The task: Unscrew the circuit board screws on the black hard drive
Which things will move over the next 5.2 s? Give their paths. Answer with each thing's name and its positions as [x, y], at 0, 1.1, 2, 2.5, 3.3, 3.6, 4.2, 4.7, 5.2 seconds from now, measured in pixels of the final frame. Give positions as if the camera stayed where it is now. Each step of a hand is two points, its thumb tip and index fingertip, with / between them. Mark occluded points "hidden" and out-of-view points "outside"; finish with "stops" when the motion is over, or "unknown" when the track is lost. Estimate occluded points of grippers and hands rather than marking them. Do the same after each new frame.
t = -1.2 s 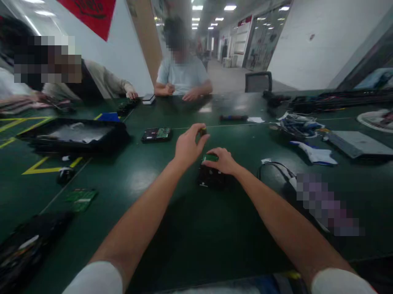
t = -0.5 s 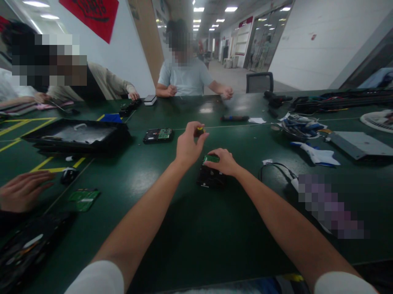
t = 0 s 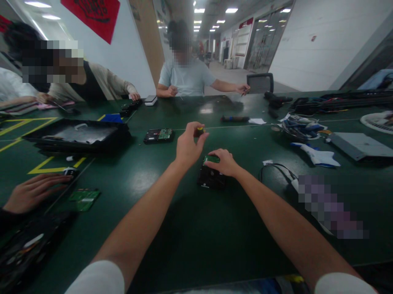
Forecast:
yellow and black screwdriver: [200, 131] [208, 132] [232, 152] [228, 153] [226, 160] [223, 169] [230, 148] [241, 143] [229, 153]
black hard drive: [212, 174] [212, 173] [212, 173] [212, 174] [208, 180] [204, 188] [199, 195] [199, 195] [199, 192]
green circuit board: [212, 160] [212, 162] [212, 162] [212, 161] [211, 167] [209, 175] [206, 184] [206, 184] [211, 182]
black hard drive: [34, 246] [34, 246] outside outside [130, 181] [161, 162] [198, 151] [210, 154] [209, 155]
green circuit board: [84, 199] [84, 199] [84, 199] [79, 199] [164, 163] [189, 153] [221, 148] [232, 151] hidden
left hand: [205, 134]/[202, 127] [207, 140]/[201, 131] [85, 213]/[65, 204] [92, 214]/[79, 200] [172, 173]/[166, 163] [195, 158]/[191, 154] [231, 157]/[223, 151] [222, 164]/[217, 155] [220, 187]/[213, 167]
right hand: [206, 161]/[208, 155] [214, 139]/[209, 127] [227, 157]/[226, 154] [224, 160]/[221, 157] [223, 166]/[223, 166] [222, 175]/[222, 173] [226, 150]/[229, 151] [237, 147]/[239, 145] [228, 154]/[227, 150]

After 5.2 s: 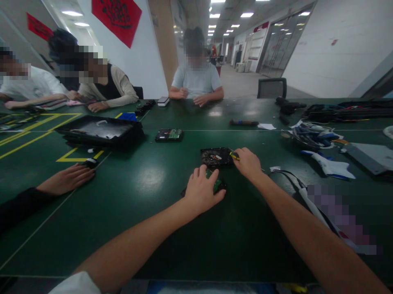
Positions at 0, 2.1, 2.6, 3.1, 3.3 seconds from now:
black hard drive: [204, 191] hidden hidden [79, 226] [58, 233]

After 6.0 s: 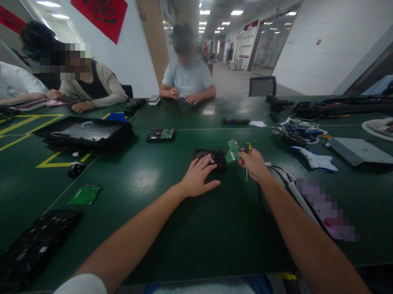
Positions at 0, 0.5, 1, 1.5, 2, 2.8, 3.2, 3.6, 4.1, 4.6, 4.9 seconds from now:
yellow and black screwdriver: [249, 152] [238, 157] [263, 152] [263, 152] [257, 153] [250, 151] [230, 161] [231, 163] [225, 160] [230, 159] [232, 158]
black hard drive: [211, 159] [208, 160] [207, 157] [220, 150] [205, 161] [207, 162] [204, 161] stops
green circuit board: [233, 151] [221, 162] [247, 153] [250, 150] [244, 157] [232, 151] [214, 162] [213, 161] [213, 162] [209, 158] [210, 156]
left hand: [220, 183]/[217, 166] [211, 176]/[211, 163] [205, 161]/[201, 150] [220, 153]/[221, 147] [208, 172]/[205, 157] [210, 182]/[209, 160] [204, 171]/[204, 162] [208, 177]/[208, 167] [206, 173]/[207, 166] [206, 176]/[208, 167] [206, 176]/[208, 169]
right hand: [237, 153]/[240, 150] [227, 159]/[229, 158] [249, 153]/[253, 151] [251, 156]/[254, 153] [252, 158]/[253, 159] [237, 154]/[239, 151] [219, 163]/[221, 161] [221, 167]/[223, 163] [217, 161]/[219, 161] [218, 158]/[222, 161] [223, 154]/[222, 157]

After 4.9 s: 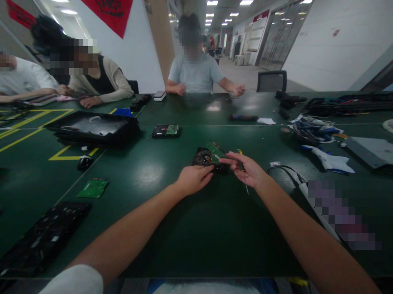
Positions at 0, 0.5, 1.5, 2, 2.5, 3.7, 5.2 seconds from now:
yellow and black screwdriver: [240, 156] [246, 156] [234, 163] [233, 167] [231, 170] [232, 170] [238, 160]
green circuit board: [216, 154] [226, 163] [219, 162] [220, 164] stops
left hand: [212, 174]/[214, 166] [214, 174]/[209, 168] [214, 173]/[211, 165] [215, 176]/[212, 167] [214, 174]/[210, 167] [214, 177]/[209, 171] [209, 170]/[206, 158]
right hand: [230, 152]/[229, 155] [230, 158]/[235, 152] [225, 164]/[228, 163] [228, 171]/[225, 162] [230, 172]/[224, 165] [230, 171]/[225, 165] [230, 160]/[229, 159]

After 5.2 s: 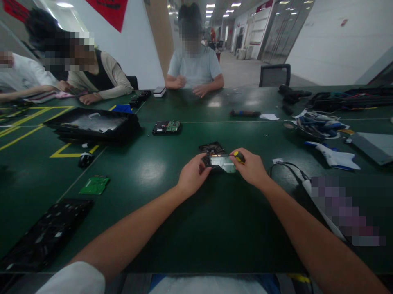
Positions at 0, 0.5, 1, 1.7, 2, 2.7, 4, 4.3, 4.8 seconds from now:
yellow and black screwdriver: [239, 157] [232, 158] [237, 158] [254, 151] [243, 154] [236, 158] [234, 164] [234, 170] [233, 171]
green circuit board: [221, 163] [221, 164] [223, 167] [237, 151] [223, 156] [221, 161] [219, 162] stops
left hand: [210, 167]/[207, 155] [211, 170]/[212, 165] [213, 172]/[212, 162] [217, 175]/[209, 165] [214, 171]/[210, 159] [213, 172]/[213, 164] stops
right hand: [232, 157]/[231, 155] [228, 158]/[225, 154] [227, 158]/[230, 156] [240, 156]/[245, 152] [230, 159]/[235, 151] [226, 163]/[230, 156] [227, 166]/[227, 153] [229, 173]/[227, 155] [229, 175]/[227, 156]

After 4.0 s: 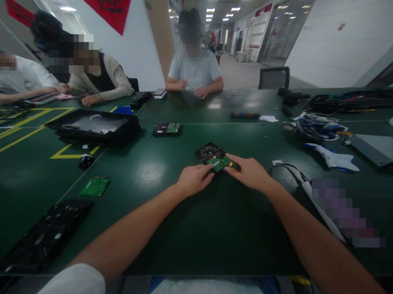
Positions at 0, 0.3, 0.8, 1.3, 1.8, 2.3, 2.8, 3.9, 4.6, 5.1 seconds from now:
yellow and black screwdriver: [234, 166] [234, 171] [233, 172] [232, 171] [230, 174] [235, 171] [242, 158] hidden hidden hidden
left hand: [212, 174]/[214, 165] [212, 174]/[214, 165] [213, 176]/[212, 164] [214, 178]/[212, 163] [213, 175]/[211, 163] [213, 176]/[211, 162] [221, 176]/[211, 162] [207, 166]/[211, 156] [218, 176]/[220, 162] [210, 167]/[206, 154]
right hand: [227, 167]/[227, 154] [229, 174]/[227, 157] [229, 177]/[227, 157] [229, 174]/[227, 157] [228, 177]/[220, 164] [231, 174]/[227, 157] [233, 160]/[234, 148] [240, 155]/[239, 156] [242, 154]/[239, 154] [245, 152]/[245, 153]

